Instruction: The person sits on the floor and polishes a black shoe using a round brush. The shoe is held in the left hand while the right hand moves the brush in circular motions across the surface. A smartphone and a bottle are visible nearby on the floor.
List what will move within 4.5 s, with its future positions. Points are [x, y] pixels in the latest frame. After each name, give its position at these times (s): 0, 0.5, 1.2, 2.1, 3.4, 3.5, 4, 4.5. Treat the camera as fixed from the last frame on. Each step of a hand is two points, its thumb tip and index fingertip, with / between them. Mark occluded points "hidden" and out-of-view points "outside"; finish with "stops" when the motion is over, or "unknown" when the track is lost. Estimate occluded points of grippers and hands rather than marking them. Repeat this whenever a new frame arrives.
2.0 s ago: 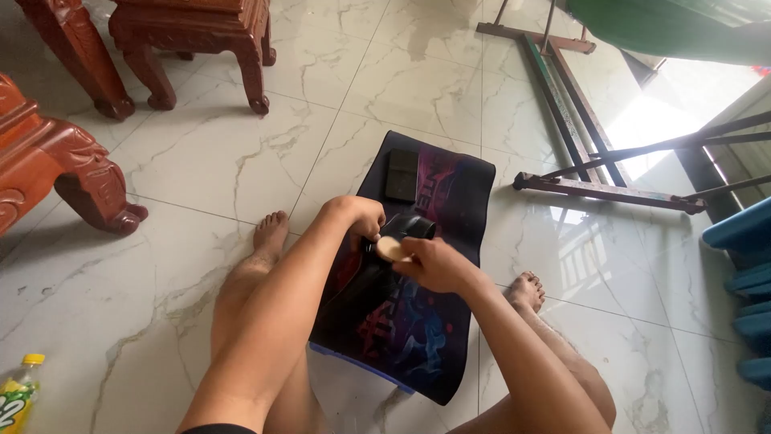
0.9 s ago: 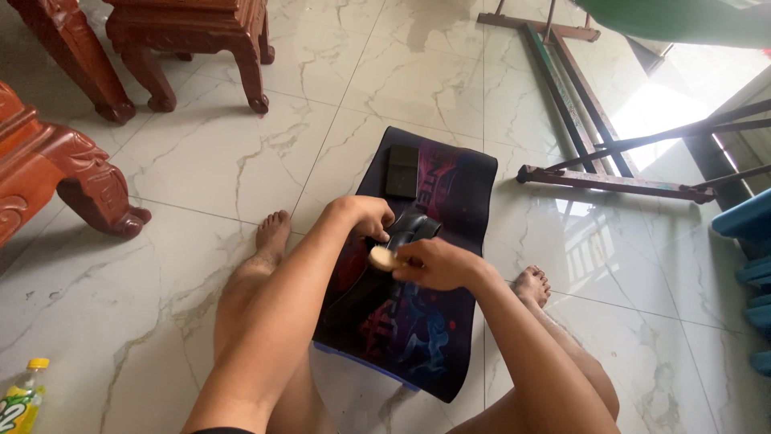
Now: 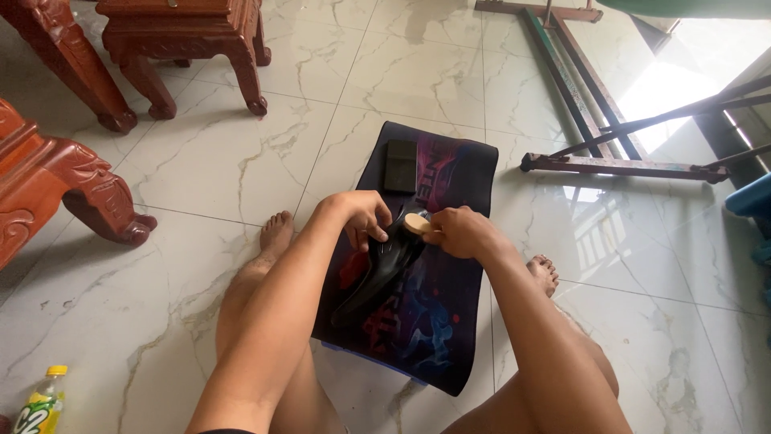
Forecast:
wooden shoe brush: [419, 224] [415, 226] [412, 240] [418, 222] [435, 198] [433, 193] [424, 192] [422, 198]
left hand: [382, 241]/[386, 231] [383, 244]/[380, 239] [380, 243]/[375, 238] [376, 240]/[372, 238] [393, 240]/[396, 223] [392, 241]/[397, 226] [397, 239]/[397, 232] [412, 246]/[403, 228]
right hand: [431, 238]/[435, 236] [430, 241]/[431, 244] [432, 252]/[431, 259] [434, 236]/[434, 233] [425, 203]/[438, 199] [434, 189]/[438, 193] [425, 189]/[428, 188] [419, 187]/[422, 192]

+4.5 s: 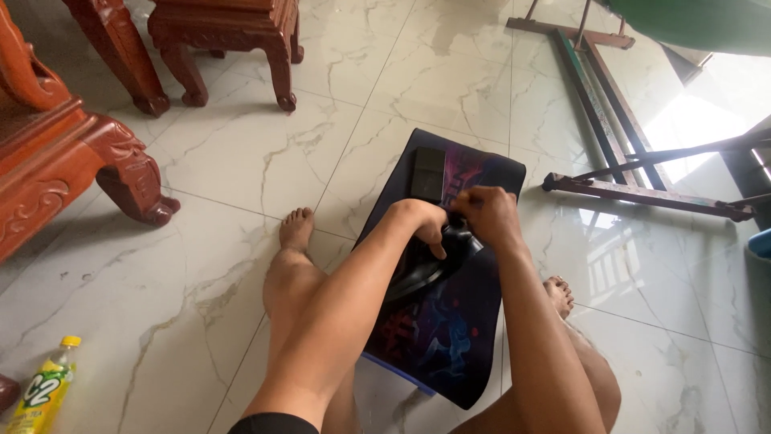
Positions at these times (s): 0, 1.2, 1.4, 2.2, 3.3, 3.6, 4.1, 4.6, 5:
wooden shoe brush: [459, 211] [475, 211] [466, 222] [470, 208] [465, 221] [462, 222] [465, 210] [462, 223] [494, 209]
left hand: [444, 258]/[434, 239] [454, 261]/[429, 249] [458, 264]/[439, 241] [455, 267]/[442, 239] [454, 270]/[445, 241] [457, 266]/[446, 238] [457, 266]/[442, 240] [457, 267]/[444, 240] [472, 249]/[452, 241]
right hand: [458, 199]/[460, 205] [472, 205]/[480, 219] [464, 221]/[470, 231] [468, 205]/[476, 219] [468, 217]/[471, 232] [465, 219]/[469, 230] [458, 209]/[470, 223] [465, 220]/[469, 233] [507, 188]/[503, 203]

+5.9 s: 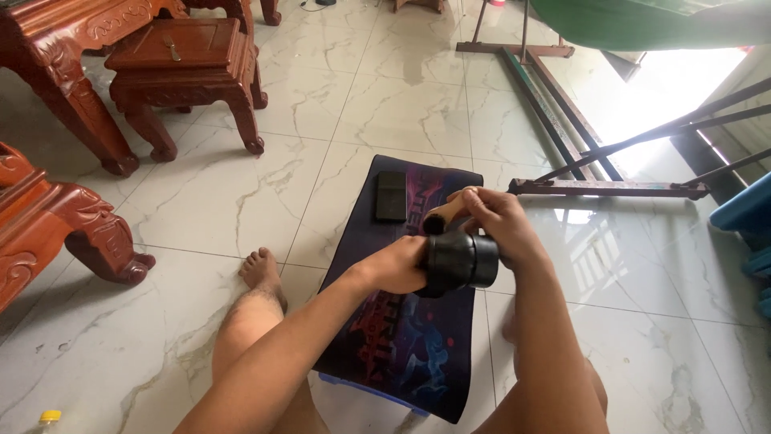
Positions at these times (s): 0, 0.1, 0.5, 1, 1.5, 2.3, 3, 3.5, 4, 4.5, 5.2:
black leather shoe: [455, 263] [453, 266] [442, 283] [420, 289] [411, 295] [410, 279] [412, 281] [413, 278] [416, 267] [414, 272] [418, 265]
wooden shoe brush: [443, 213] [436, 217] [430, 220] [436, 239] [427, 277] hidden hidden [449, 241] [408, 298] [392, 318] [388, 301]
left hand: [426, 271]/[440, 270] [424, 277]/[437, 269] [410, 298]/[421, 287] [388, 282]/[402, 287] [394, 277]/[398, 272] [369, 284]/[371, 283] [379, 283]/[378, 276] [386, 275]/[394, 264] [390, 267]/[394, 266] [381, 271]/[396, 266] [388, 269]/[397, 265]
right hand: [469, 189]/[454, 199] [462, 192]/[448, 202] [446, 201]/[439, 209] [452, 234]/[445, 234] [446, 263]/[442, 270] outside [485, 295]/[509, 292] [455, 249]/[458, 238] [423, 315]/[431, 310] [425, 325]/[429, 325] [411, 319]/[414, 309]

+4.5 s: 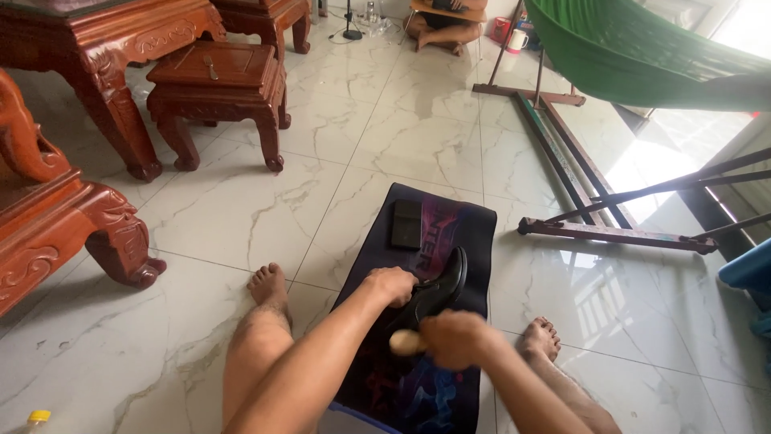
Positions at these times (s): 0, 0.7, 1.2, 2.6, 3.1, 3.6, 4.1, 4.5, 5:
black leather shoe: [430, 297] [434, 290] [434, 290] [437, 289] [409, 332] [415, 319] [432, 287] [432, 291] [419, 324]
wooden shoe brush: [408, 342] [404, 324] [408, 328] [402, 326] [422, 310] [433, 293] [398, 315] [402, 327] [421, 308]
left hand: [397, 293]/[412, 289] [404, 292]/[413, 289] [403, 292]/[402, 287] [417, 292]/[409, 292] [418, 290]/[405, 288] [416, 288]/[399, 294] [420, 288]/[403, 293] stops
right hand: [442, 352]/[445, 352] [428, 344]/[430, 335] [430, 336]/[433, 338] [417, 323]/[422, 328] [434, 303]/[438, 310] [448, 297]/[458, 304] [413, 318]/[421, 321] [415, 331]/[426, 335] [428, 304]/[442, 317]

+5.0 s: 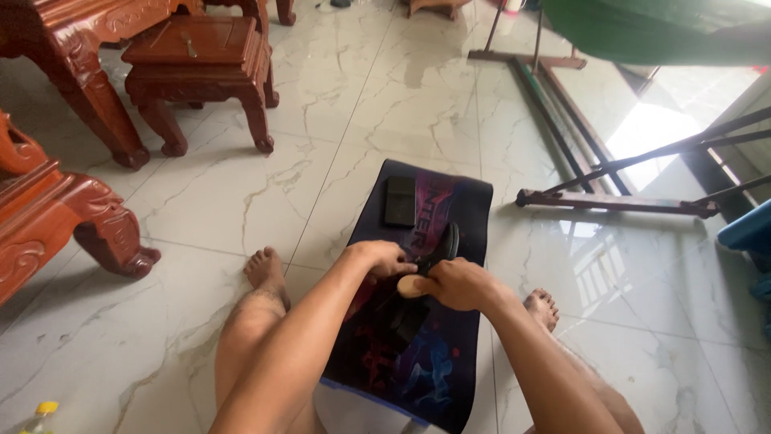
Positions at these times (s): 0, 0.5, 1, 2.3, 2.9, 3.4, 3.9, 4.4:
wooden shoe brush: [414, 286] [440, 258] [429, 257] [445, 265] [449, 263] [442, 273] [455, 259] [434, 279]
left hand: [416, 270]/[401, 269] [413, 269]/[402, 268] [411, 269]/[409, 258] [409, 336]/[406, 282] [414, 341]/[408, 287] [422, 314]/[395, 281] [392, 286]/[389, 281] [381, 266]/[379, 267]
right hand: [422, 282]/[436, 294] [447, 259]/[463, 277] [439, 249]/[452, 261] [455, 271]/[465, 267] [456, 270]/[469, 267] [459, 280]/[464, 281] [469, 275]/[473, 265] [445, 293]/[452, 287]

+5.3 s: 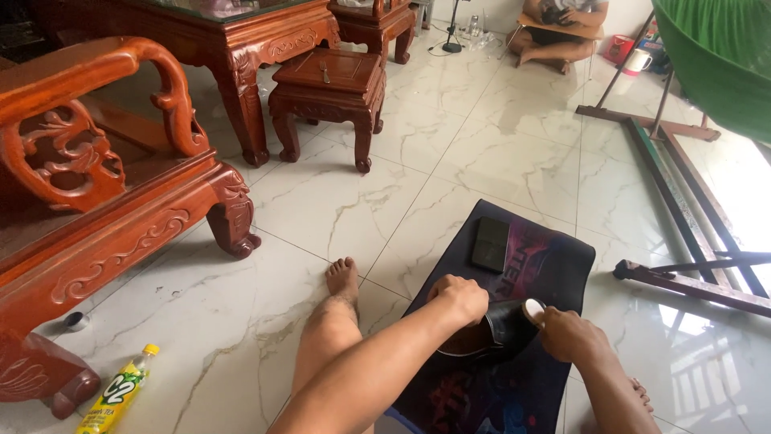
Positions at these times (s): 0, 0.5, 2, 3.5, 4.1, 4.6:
black leather shoe: [492, 330] [491, 329] [484, 329] [475, 328] [470, 335] [466, 335]
wooden shoe brush: [535, 313] [521, 331] [510, 338] [499, 324] [506, 319] [491, 335]
right hand: [550, 331]/[550, 326] [530, 348]/[529, 346] [516, 355]/[519, 358] [508, 348]/[510, 344] [514, 346]/[519, 338] [497, 357]/[504, 359]

